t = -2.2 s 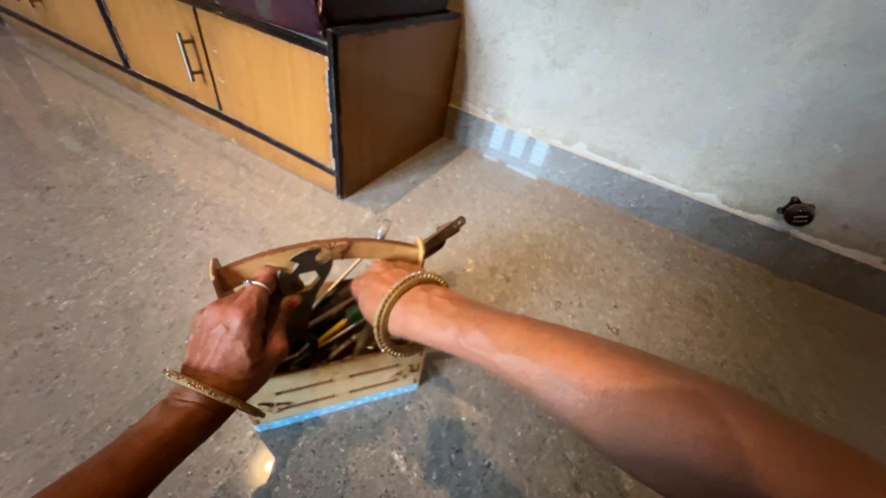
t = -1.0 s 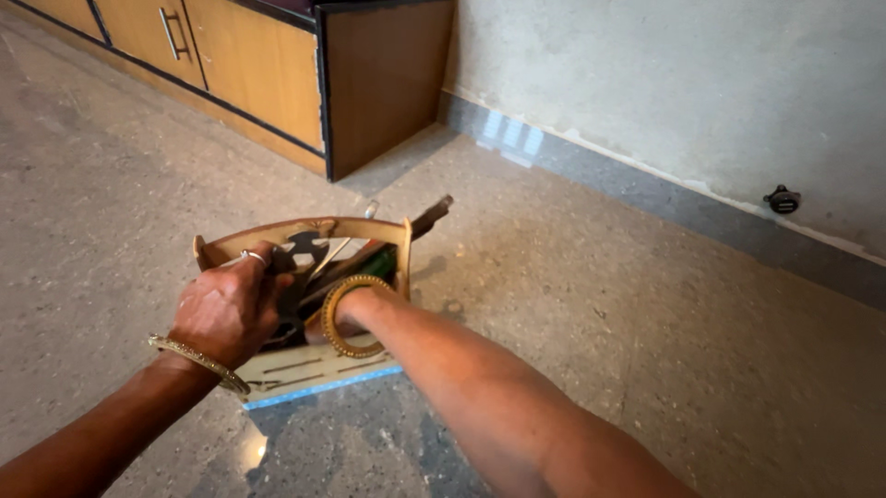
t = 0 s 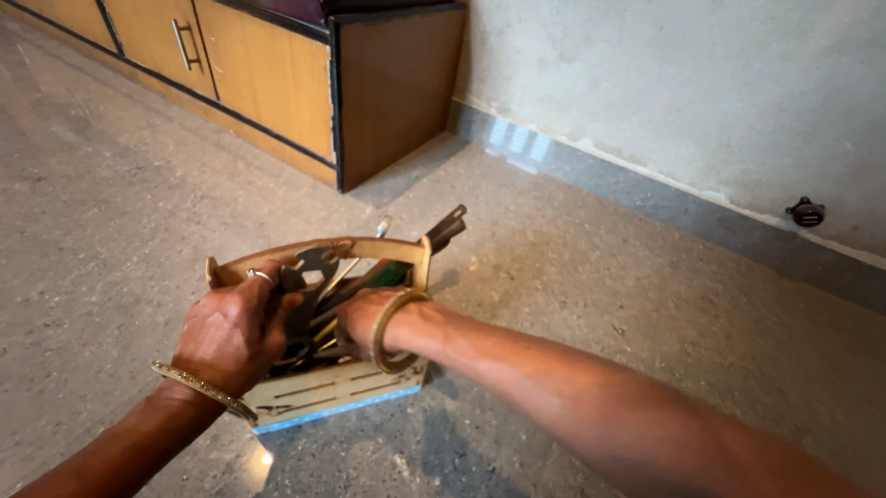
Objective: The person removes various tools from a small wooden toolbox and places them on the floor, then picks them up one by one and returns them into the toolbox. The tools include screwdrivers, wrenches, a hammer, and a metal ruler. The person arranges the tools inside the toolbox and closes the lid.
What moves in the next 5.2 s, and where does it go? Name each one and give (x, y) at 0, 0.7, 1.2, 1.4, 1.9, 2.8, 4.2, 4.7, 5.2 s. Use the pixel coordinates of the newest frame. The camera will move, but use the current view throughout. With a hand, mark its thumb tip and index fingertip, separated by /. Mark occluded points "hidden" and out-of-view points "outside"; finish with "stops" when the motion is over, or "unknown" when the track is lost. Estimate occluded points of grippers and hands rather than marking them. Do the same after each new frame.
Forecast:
flat metal multi-hole wrench: (305, 293) (337, 309) (359, 322) (351, 326) (358, 315) (345, 333) (354, 345) stops
left hand: (295, 298)/(278, 286) (335, 307)/(322, 299) (366, 295)/(362, 284) (357, 305)/(336, 300) (340, 320)/(336, 315) (320, 329)/(309, 325) (335, 308)/(326, 276) (327, 289)/(334, 282) (341, 292)/(334, 294)
right hand: (358, 352)/(351, 344) (390, 354)/(379, 344) (396, 313)/(391, 311) (398, 301)/(390, 291) (396, 316)/(397, 302) (377, 318)/(370, 309) (396, 298)/(378, 267) (399, 311)/(382, 284) (387, 301)/(377, 286)

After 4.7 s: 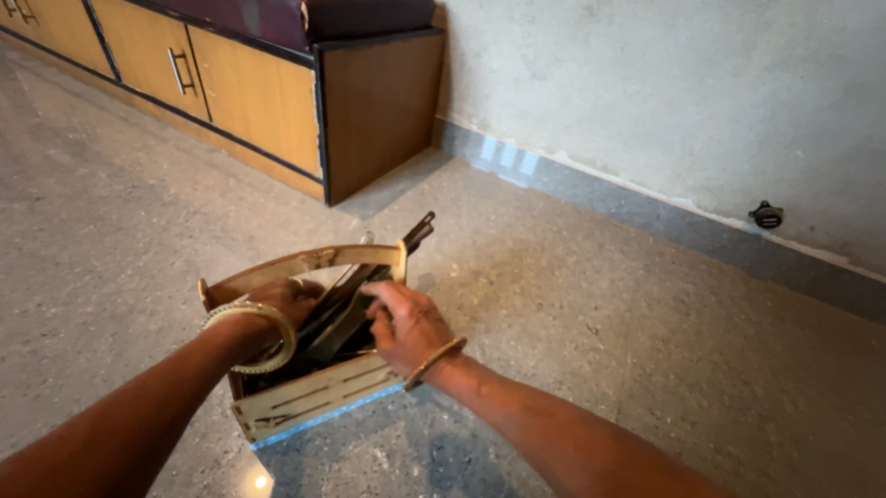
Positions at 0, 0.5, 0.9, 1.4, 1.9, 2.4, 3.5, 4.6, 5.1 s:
wooden toolbox with handle: (312, 347) (312, 347) (312, 347) (312, 347) (312, 347) (312, 347) (304, 328) (308, 308) (318, 276)
left hand: (315, 298)/(322, 292) (328, 300)/(322, 302) (321, 329)/(330, 298) (302, 329)/(322, 300) (298, 336)/(314, 287) (223, 271)/(231, 266) (235, 252)/(240, 238) (326, 341)/(199, 291) (336, 316)/(234, 268)
right hand: (379, 313)/(363, 289) (368, 304)/(358, 290) (361, 315)/(351, 284) (355, 324)/(339, 288) (335, 307)/(313, 263) (333, 293)/(343, 223) (336, 267)/(355, 249) (342, 246)/(359, 237) (347, 218)/(365, 210)

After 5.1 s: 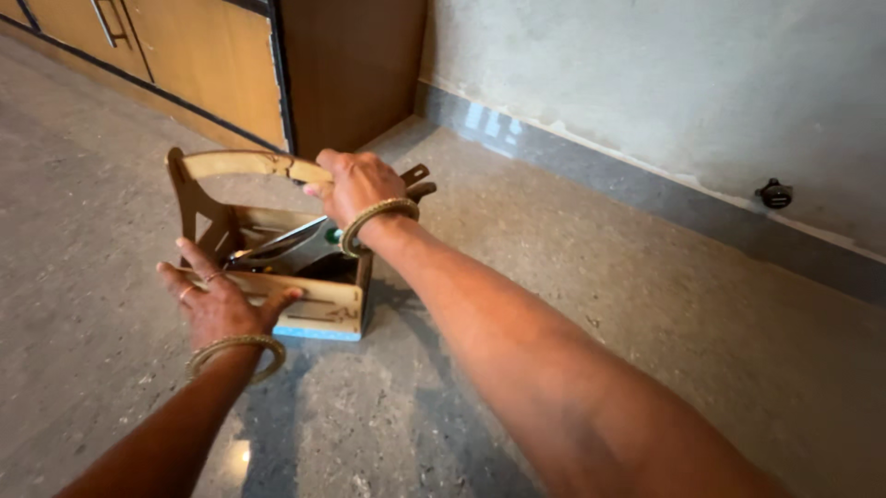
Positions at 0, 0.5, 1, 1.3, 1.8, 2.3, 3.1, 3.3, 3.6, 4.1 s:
wooden toolbox with handle: (274, 255) (277, 244) (282, 249) (276, 253) (305, 224) (311, 213) stops
left hand: (299, 301)/(172, 245) (288, 290)/(178, 236) (307, 299)/(191, 242) (308, 306)/(222, 251) (334, 276)/(240, 220) (350, 259)/(249, 213) (335, 279)/(294, 188) (323, 290)/(295, 199) (305, 305)/(280, 209) (298, 322)/(275, 213)
right hand: (305, 186)/(326, 177) (308, 185)/(330, 173) (335, 199)/(333, 175) (335, 199)/(328, 187) (364, 170)/(354, 160) (380, 174)/(373, 146) (384, 225)/(350, 168) (390, 246)/(345, 192) (419, 260)/(358, 205) (520, 394)/(465, 294)

